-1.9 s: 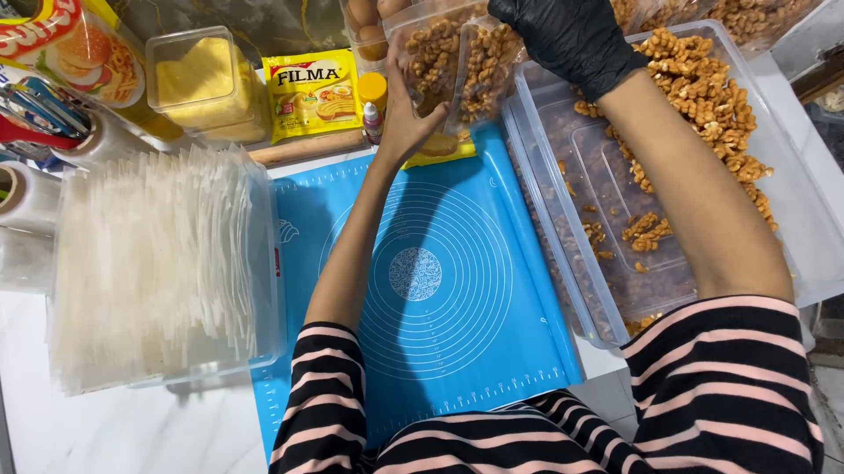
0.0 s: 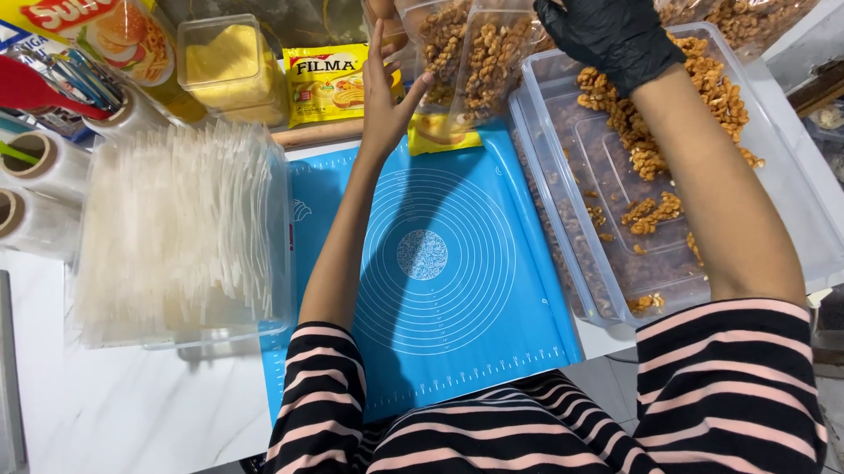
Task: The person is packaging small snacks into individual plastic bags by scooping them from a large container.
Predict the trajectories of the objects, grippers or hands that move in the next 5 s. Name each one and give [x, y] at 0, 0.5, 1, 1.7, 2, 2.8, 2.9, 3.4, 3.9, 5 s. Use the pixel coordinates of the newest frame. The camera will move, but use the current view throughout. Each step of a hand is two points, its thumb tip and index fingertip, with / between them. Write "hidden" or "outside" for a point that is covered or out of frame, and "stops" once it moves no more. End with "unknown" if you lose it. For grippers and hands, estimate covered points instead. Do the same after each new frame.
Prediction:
clear plastic zip bag: hidden hidden [246, 147] [322, 185] [352, 206] [352, 231] [352, 231] [354, 234] [353, 233] [357, 183]
left hand: [428, 76]/[376, 24] [358, 84]/[348, 67] [264, 153]/[230, 135] [315, 148]/[311, 150] [365, 156]/[362, 155] [369, 166]/[371, 165] [371, 167]/[371, 165] [375, 171]/[374, 169] [378, 164]/[380, 159] [422, 202]/[395, 117]

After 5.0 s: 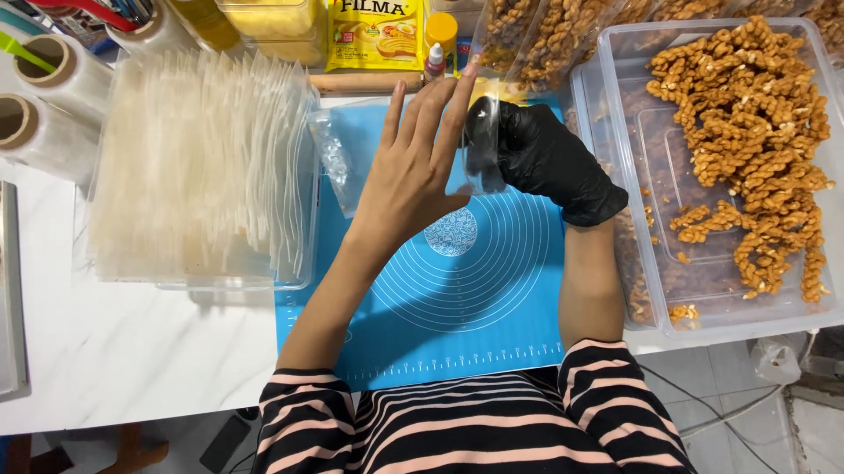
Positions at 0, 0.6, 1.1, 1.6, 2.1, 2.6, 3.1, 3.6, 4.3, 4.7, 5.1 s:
clear plastic zip bag: [409, 151] [408, 140] [394, 138] [409, 138] [422, 132] [442, 131] [442, 135] [445, 140] [432, 152] [440, 143] [439, 143]
left hand: [472, 181]/[472, 83] [452, 155]/[469, 82] [449, 156]/[450, 75] [436, 151]/[481, 100] [450, 167]/[490, 99] [429, 178]/[438, 76] [412, 178]/[425, 81] [366, 158]/[413, 84] [477, 196]/[494, 104] [480, 176]/[480, 95] [479, 180]/[480, 95]
right hand: [475, 147]/[466, 143] [471, 138]/[462, 102] [470, 156]/[449, 139] [463, 178]/[444, 145] [464, 168]/[446, 137] [472, 164]/[447, 104] [483, 152]/[454, 110] [482, 155]/[454, 134] [465, 168]/[455, 140] [623, 251]/[613, 203] [716, 224]/[712, 193]

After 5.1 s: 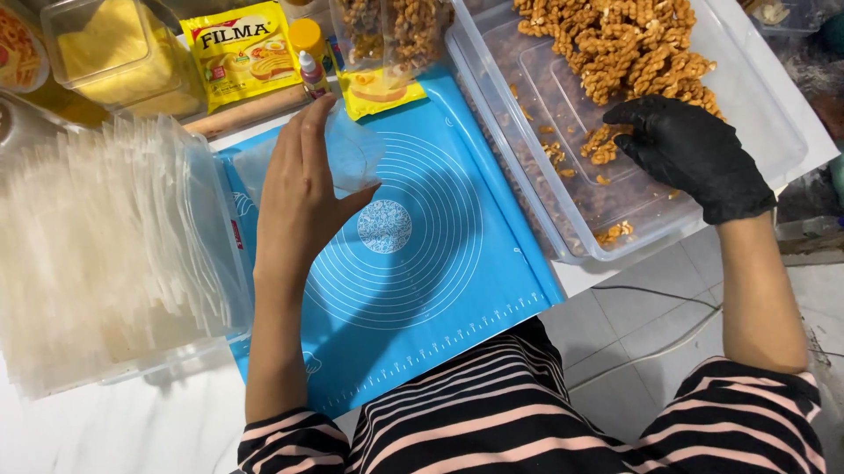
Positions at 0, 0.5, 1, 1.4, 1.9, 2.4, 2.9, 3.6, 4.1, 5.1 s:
clear plastic zip bag: [316, 161] [311, 163] [338, 177] [350, 183] [359, 169] [358, 169] [371, 176] [368, 170] [373, 173] [376, 177]
twisted brown snack piece: [597, 137] [598, 133] [448, 137] [359, 194] hidden hidden hidden hidden hidden hidden
twisted brown snack piece: hidden hidden hidden hidden [629, 162] [620, 144] [422, 180] hidden hidden hidden
twisted brown snack piece: hidden hidden hidden hidden hidden hidden hidden [649, 156] [552, 136] hidden
left hand: [376, 182]/[333, 102] [376, 185]/[328, 101] [404, 204]/[355, 114] [421, 222]/[379, 121] [419, 196]/[397, 115] [420, 203]/[396, 118] [432, 217]/[412, 118] [429, 208]/[397, 120] [433, 216]/[407, 128] [434, 217]/[410, 130]
right hand: [622, 145]/[609, 117] [616, 138]/[611, 127] [480, 150]/[470, 121] [441, 181]/[443, 151] [639, 150]/[636, 122] [613, 124]/[606, 98] [435, 184]/[428, 156] [646, 169]/[649, 147] [557, 149]/[555, 122] [673, 164]/[681, 145]

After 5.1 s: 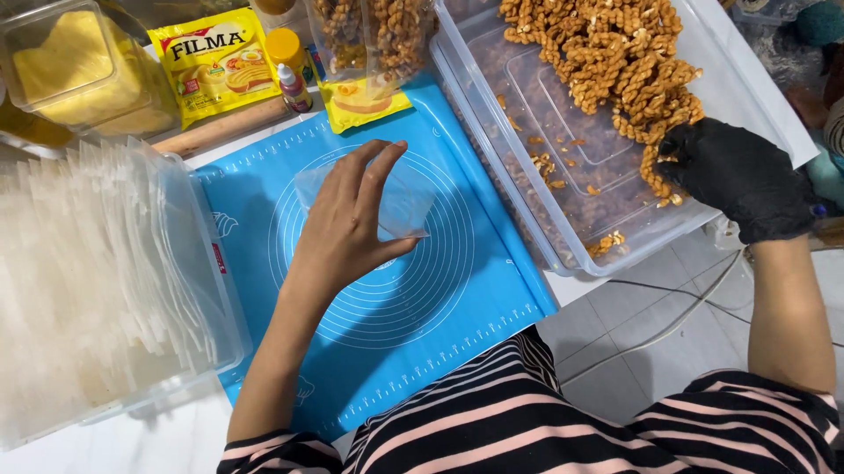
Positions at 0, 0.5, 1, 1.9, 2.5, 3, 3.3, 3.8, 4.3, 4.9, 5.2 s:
twisted brown snack piece: hidden hidden hidden hidden [652, 175] [479, 179] [410, 223] hidden hidden hidden hidden
twisted brown snack piece: [651, 174] [651, 174] [651, 174] [651, 174] [651, 174] [651, 174] [651, 174] [651, 174] [633, 167] [396, 220] [370, 232]
left hand: [428, 234]/[401, 148] [428, 233]/[401, 146] [422, 235]/[400, 147] [425, 233]/[384, 140] [427, 236]/[392, 144] [432, 243]/[399, 148] [432, 244]/[403, 152] [432, 241]/[395, 147] [432, 242]/[394, 147] [430, 244]/[398, 151] [427, 239]/[389, 148]
right hand: [662, 168]/[669, 149] [667, 174]/[668, 160] [631, 146]/[620, 122] [564, 124]/[553, 99] [642, 179]/[658, 160] [492, 179]/[482, 155] [437, 225]/[412, 204] [630, 181]/[645, 153] [638, 181]/[635, 151] [417, 213]/[400, 188] [552, 161]/[540, 136]

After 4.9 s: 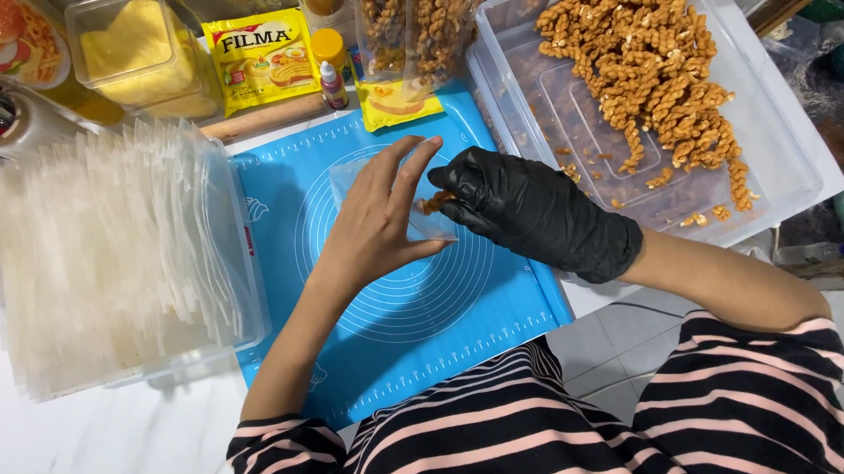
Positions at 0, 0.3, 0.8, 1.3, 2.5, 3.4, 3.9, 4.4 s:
twisted brown snack piece: [437, 203] [410, 216] [411, 217] [414, 219] hidden hidden hidden hidden
twisted brown snack piece: [659, 178] [658, 181] [657, 184] [497, 202] hidden hidden hidden hidden
twisted brown snack piece: [740, 186] [740, 186] [740, 186] [740, 186] [726, 181] [680, 163] [434, 206] hidden
right hand: [448, 206]/[434, 181] [583, 166]/[573, 142] [661, 194]/[652, 171] [501, 208]/[472, 181] [697, 199]/[712, 184] [632, 178]/[624, 153] [454, 215]/[428, 187] [614, 169]/[607, 142]

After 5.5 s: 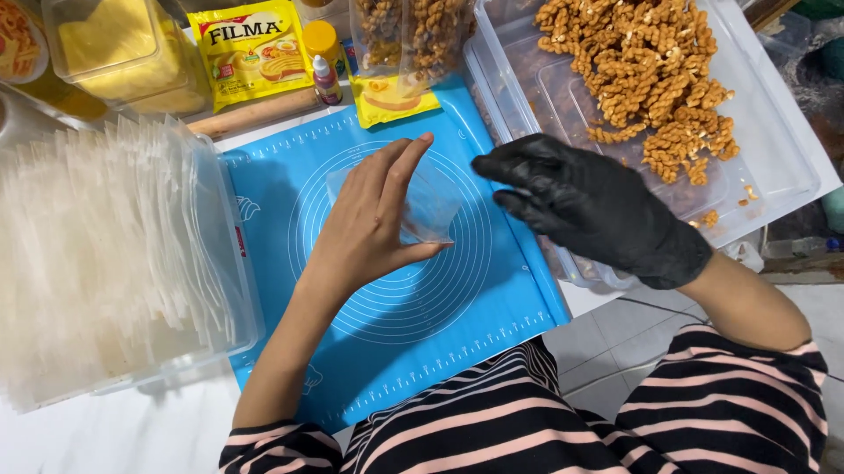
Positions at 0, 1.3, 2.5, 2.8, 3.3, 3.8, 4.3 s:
twisted brown snack piece: [616, 133] [463, 198] [420, 205] [421, 208] [420, 209] [414, 209] [408, 210]
twisted brown snack piece: hidden hidden [656, 161] [635, 159] [642, 155] [429, 207] hidden
right hand: [503, 201]/[478, 161] [489, 215]/[464, 188] [654, 176]/[667, 144] [639, 174]/[635, 140] [638, 170]/[633, 134] [447, 208]/[434, 178] [521, 191]/[496, 152]

